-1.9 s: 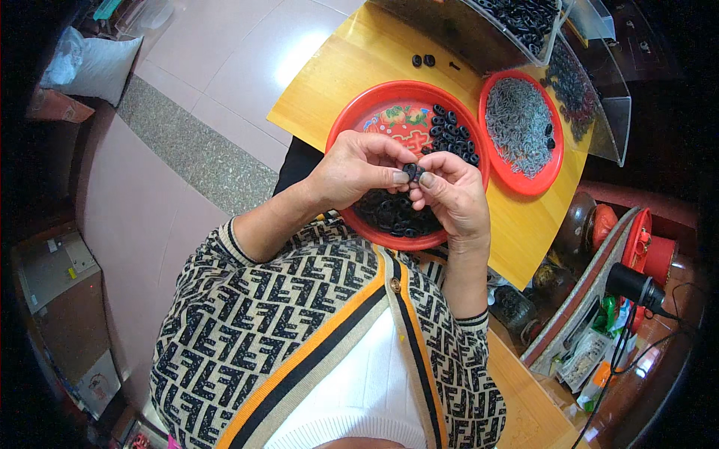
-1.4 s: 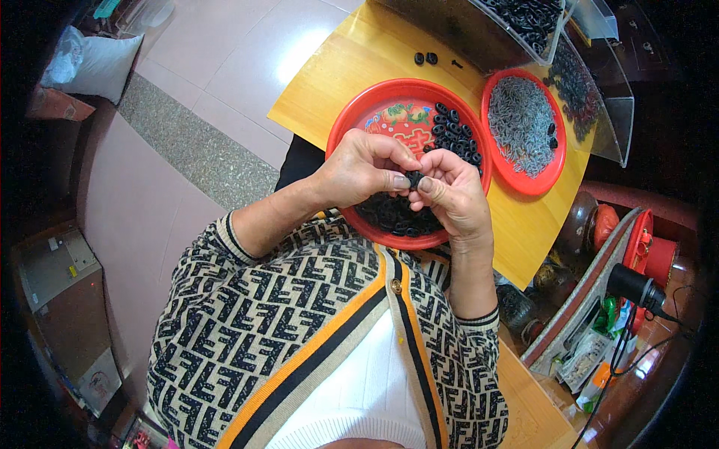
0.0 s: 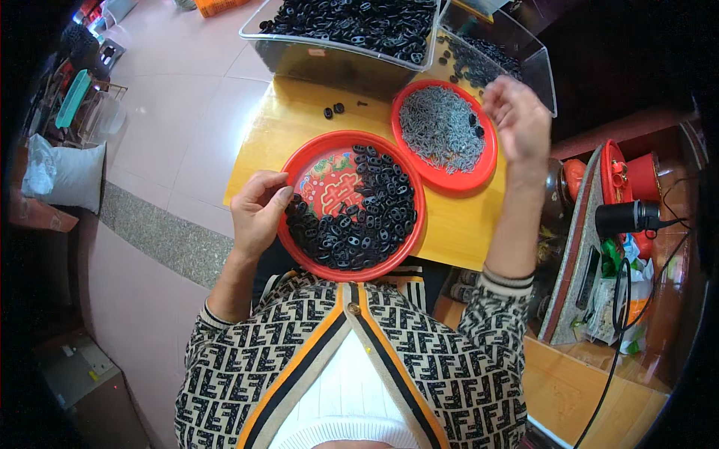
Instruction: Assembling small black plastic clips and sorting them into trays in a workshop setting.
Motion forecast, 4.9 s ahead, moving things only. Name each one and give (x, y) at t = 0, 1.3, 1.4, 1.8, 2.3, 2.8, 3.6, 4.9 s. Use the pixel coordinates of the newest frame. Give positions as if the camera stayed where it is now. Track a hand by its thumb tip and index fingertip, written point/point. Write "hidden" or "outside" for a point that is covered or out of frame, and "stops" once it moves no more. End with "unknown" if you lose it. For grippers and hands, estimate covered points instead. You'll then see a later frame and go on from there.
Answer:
left hand: (286, 189)/(285, 179) (261, 169)/(257, 168) (258, 173)/(256, 171) (257, 164)/(255, 165) (310, 67)/(292, 32) (310, 60)/(291, 34) (311, 51)/(292, 27) (306, 48)/(293, 23)
right hand: (503, 85)/(494, 84) (428, 223)/(430, 215) (426, 223)/(428, 216) (424, 224)/(426, 218) (421, 224)/(422, 219) (417, 224)/(418, 217) (419, 222)/(422, 215) (414, 207)/(417, 202)

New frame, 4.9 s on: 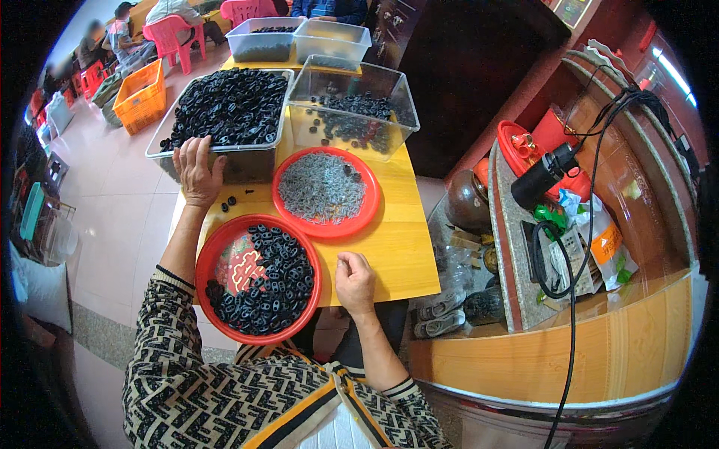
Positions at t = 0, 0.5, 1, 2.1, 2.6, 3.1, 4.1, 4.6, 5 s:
left hand: (220, 156)/(207, 136) (217, 154)/(204, 134) (223, 154)/(210, 134) (225, 112)/(221, 100) (212, 99)/(200, 106) (223, 88)/(218, 100) (198, 81)/(199, 95) (205, 91)/(200, 105) (214, 83)/(213, 100)
right hand: (342, 262)/(343, 256) (339, 260)/(339, 256) (342, 261)/(341, 257) (346, 258)/(345, 253) (259, 106)/(267, 96) (247, 93)/(247, 96) (248, 81)/(249, 87) (260, 96)/(271, 102) (252, 87)/(252, 102)

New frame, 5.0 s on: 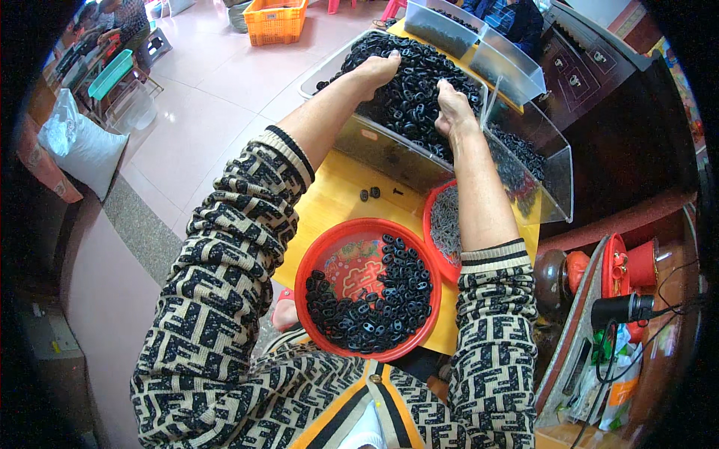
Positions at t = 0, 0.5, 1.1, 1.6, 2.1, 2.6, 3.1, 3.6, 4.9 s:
handful of black plastic clip shells: (411, 92) (417, 77) (415, 88) (419, 80) (435, 70) (447, 75) (407, 206) (375, 250) hidden
left hand: (400, 52)/(386, 67) (387, 34)/(404, 57) (397, 52)/(387, 66) (405, 45)/(417, 59) (437, 43)/(437, 46) (448, 44)/(446, 45) (413, 167)/(414, 165) (346, 207)/(363, 221) (306, 239)/(303, 232)
right hand: (440, 80)/(433, 95) (457, 68)/(441, 67) (441, 79)/(434, 99) (450, 62)/(430, 68) (447, 46)/(440, 46) (466, 47)/(452, 44) (432, 174)/(422, 168) (422, 238)/(411, 230) (397, 255)/(398, 250)

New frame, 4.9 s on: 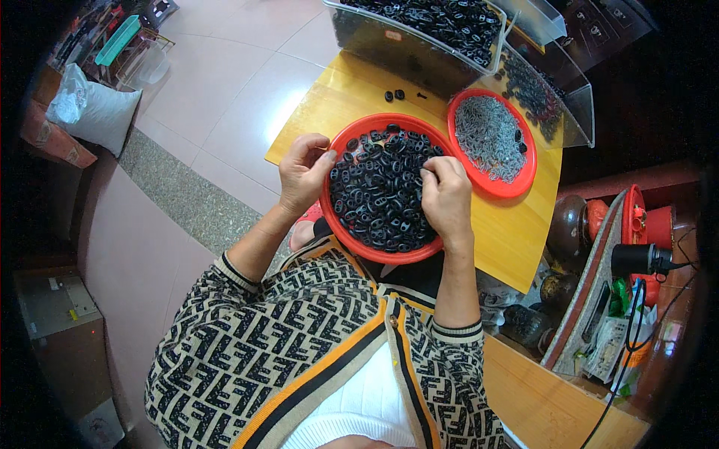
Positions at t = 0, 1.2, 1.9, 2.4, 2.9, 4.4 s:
small black plastic plunger: hidden (481, 178) (483, 183) (483, 188) (484, 200) (468, 202)
left hand: (332, 153)/(329, 146) (338, 124)/(335, 115) (340, 131)/(338, 122) (344, 143)/(342, 134) (380, 91)/(386, 85) (500, 105)/(492, 113)
right hand: (427, 173)/(428, 168) (482, 178)/(484, 176) (483, 181)/(485, 178) (484, 188)/(485, 184) (483, 201)/(485, 195) (468, 203)/(468, 196)

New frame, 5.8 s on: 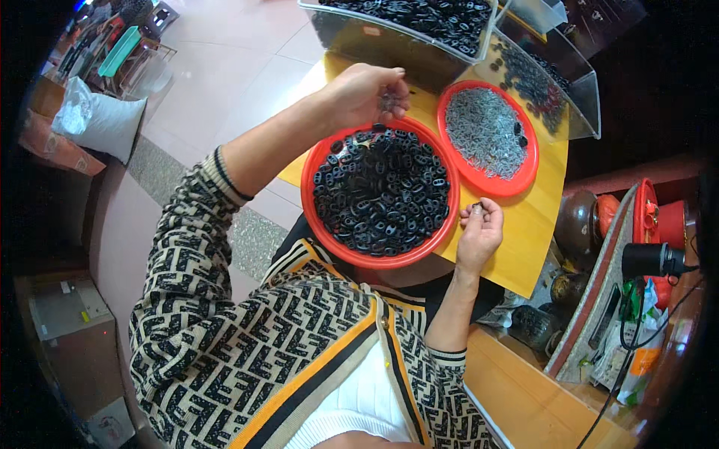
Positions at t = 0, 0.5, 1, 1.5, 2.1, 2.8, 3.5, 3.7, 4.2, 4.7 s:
pinch of small metal springs: (388, 103) (351, 146) hidden hidden hidden hidden hidden hidden hidden hidden
small black plastic plunger: (477, 207) (485, 205) (488, 207) (486, 207) (475, 209) (384, 204) (385, 207) (385, 209) (392, 217) (403, 221)
small metal spring: hidden hidden hidden hidden hidden (375, 203) (378, 206) (379, 210) (389, 217) (398, 219)
left hand: (403, 72)/(409, 95) (359, 80)/(380, 110) (350, 135)/(353, 132) (355, 147)/(358, 141) (362, 164)/(363, 164) (367, 201)/(372, 191) (373, 205)/(381, 185) (374, 207)/(380, 188) (384, 217)/(390, 202) (394, 170)/(398, 156)
right hand: (476, 206)/(479, 198) (485, 206)/(487, 199) (487, 208)/(489, 200) (486, 208)/(489, 200) (475, 210)/(479, 201) (388, 208)/(388, 199) (385, 212)/(388, 204) (386, 214)/(388, 207) (392, 220)/(393, 214) (406, 224)/(407, 216)

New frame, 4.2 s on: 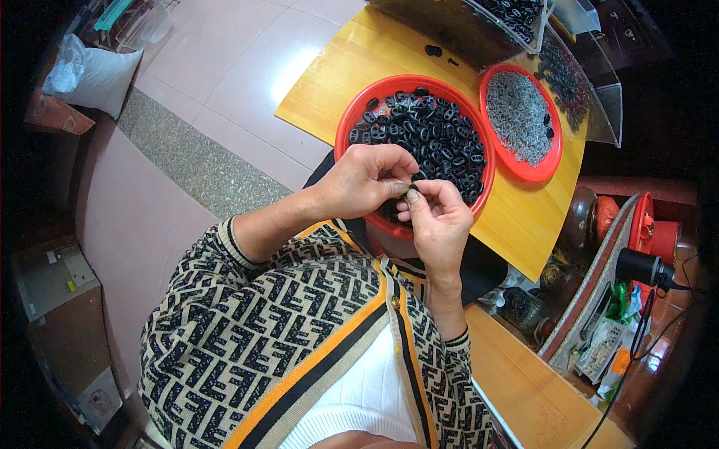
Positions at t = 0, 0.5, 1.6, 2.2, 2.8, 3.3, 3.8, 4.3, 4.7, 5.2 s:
small black plastic plunger: (412, 189) (424, 194) (433, 183) (429, 185) (425, 186) (423, 185) (424, 185) hidden hidden hidden
black oval plastic clip shell: hidden hidden (422, 176) (419, 182) (418, 184) (415, 182) (414, 184) (418, 191) (415, 182) (425, 182)
left hand: (403, 188)/(411, 172) (415, 137)/(421, 122) (409, 175)/(425, 161) (411, 188)/(428, 169) (409, 193)/(427, 173) (409, 189)/(421, 173) (409, 191)/(420, 174) (410, 196)/(425, 184) (414, 189)/(424, 176) (416, 196)/(432, 175)
right hand: (412, 192)/(413, 185) (426, 198)/(429, 189) (433, 187)/(438, 179) (426, 189)/(432, 183) (423, 190)/(427, 184) (422, 188)/(425, 182) (425, 191)/(425, 180) (427, 196)/(425, 184) (424, 184)/(421, 174) (431, 185)/(430, 179)

